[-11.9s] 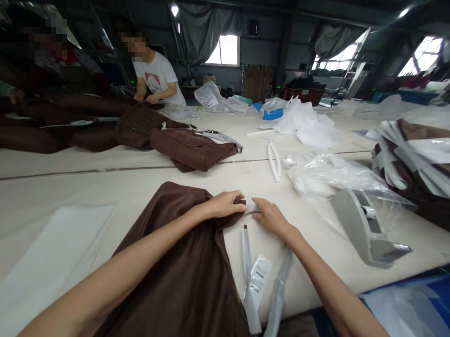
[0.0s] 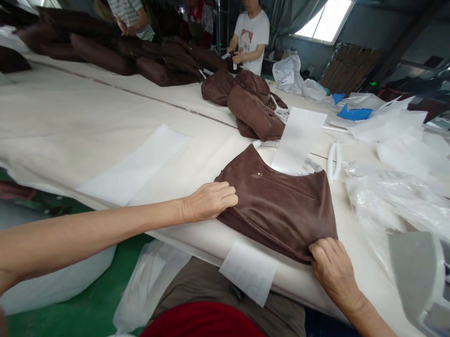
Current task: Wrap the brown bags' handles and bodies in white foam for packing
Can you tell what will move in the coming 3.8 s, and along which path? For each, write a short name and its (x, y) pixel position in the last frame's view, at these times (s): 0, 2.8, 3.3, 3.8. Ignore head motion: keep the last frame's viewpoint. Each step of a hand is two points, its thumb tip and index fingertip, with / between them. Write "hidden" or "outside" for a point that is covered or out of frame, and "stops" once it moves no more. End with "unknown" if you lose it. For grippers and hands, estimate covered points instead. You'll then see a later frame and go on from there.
brown handbag: (278, 206) (273, 202) (273, 202) (271, 181)
wide white foam sheet: (134, 168) (138, 162) (128, 163) (279, 235)
left hand: (230, 199)/(226, 207) (155, 159)/(149, 161) (119, 144)/(120, 150) (229, 230)/(236, 235)

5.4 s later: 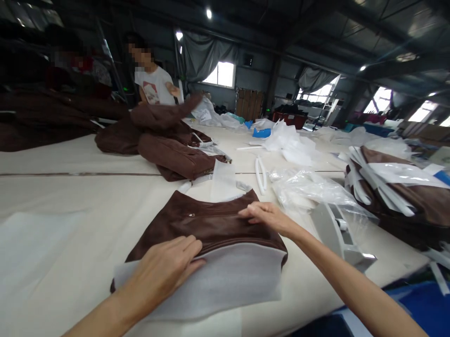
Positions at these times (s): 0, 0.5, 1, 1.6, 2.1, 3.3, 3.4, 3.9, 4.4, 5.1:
brown handbag: (211, 232) (213, 232) (214, 232) (219, 227) (221, 229) (226, 243) (225, 242) (223, 238) (219, 249) (220, 242)
wide white foam sheet: (218, 279) (222, 277) (226, 274) (220, 279) (239, 276) (209, 301) (211, 303) (224, 306) (261, 298) (261, 298)
white foam tube: (264, 175) (261, 169) (260, 170) (254, 318) (235, 272) hidden hidden hidden (116, 310) (116, 310)
right hand: (248, 208)/(243, 217) (253, 184)/(258, 182) (257, 186)/(261, 185) outside (149, 297)/(146, 302) (261, 274)/(242, 269) (260, 277)/(238, 275) (258, 283)/(236, 282) (243, 205)/(241, 201) (216, 186)/(218, 189)

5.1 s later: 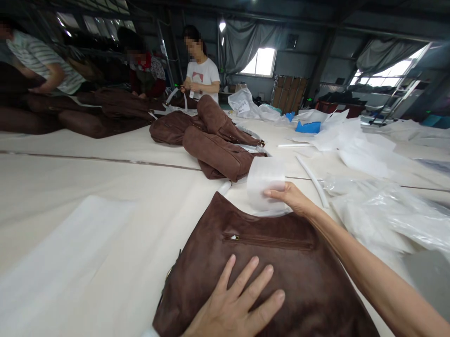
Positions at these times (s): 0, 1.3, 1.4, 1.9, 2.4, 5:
narrow white foam strip: (267, 184) (274, 259) (276, 262) (271, 280) (269, 277) hidden
left hand: (265, 330)/(282, 296) (263, 329)/(274, 325) (264, 331)/(273, 324) outside outside unknown
right hand: (265, 194)/(265, 196) outside outside outside (307, 329)/outside outside

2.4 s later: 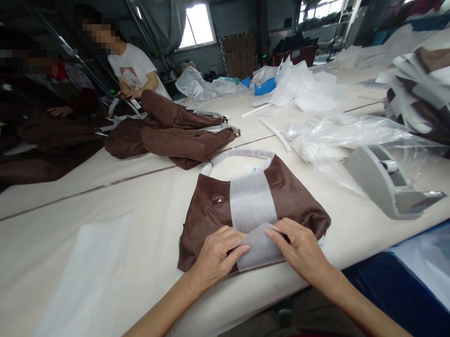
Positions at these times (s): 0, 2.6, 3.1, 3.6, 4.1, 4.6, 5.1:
piece of clear tape: hidden (405, 174) outside (415, 231) (263, 220) (269, 219) (263, 216)
right hand: (272, 227)/(275, 240) (415, 173)/(425, 189) outside (415, 224)/(426, 239) (280, 233)/(286, 236) (265, 208)/(267, 197) (265, 267)/(251, 226)

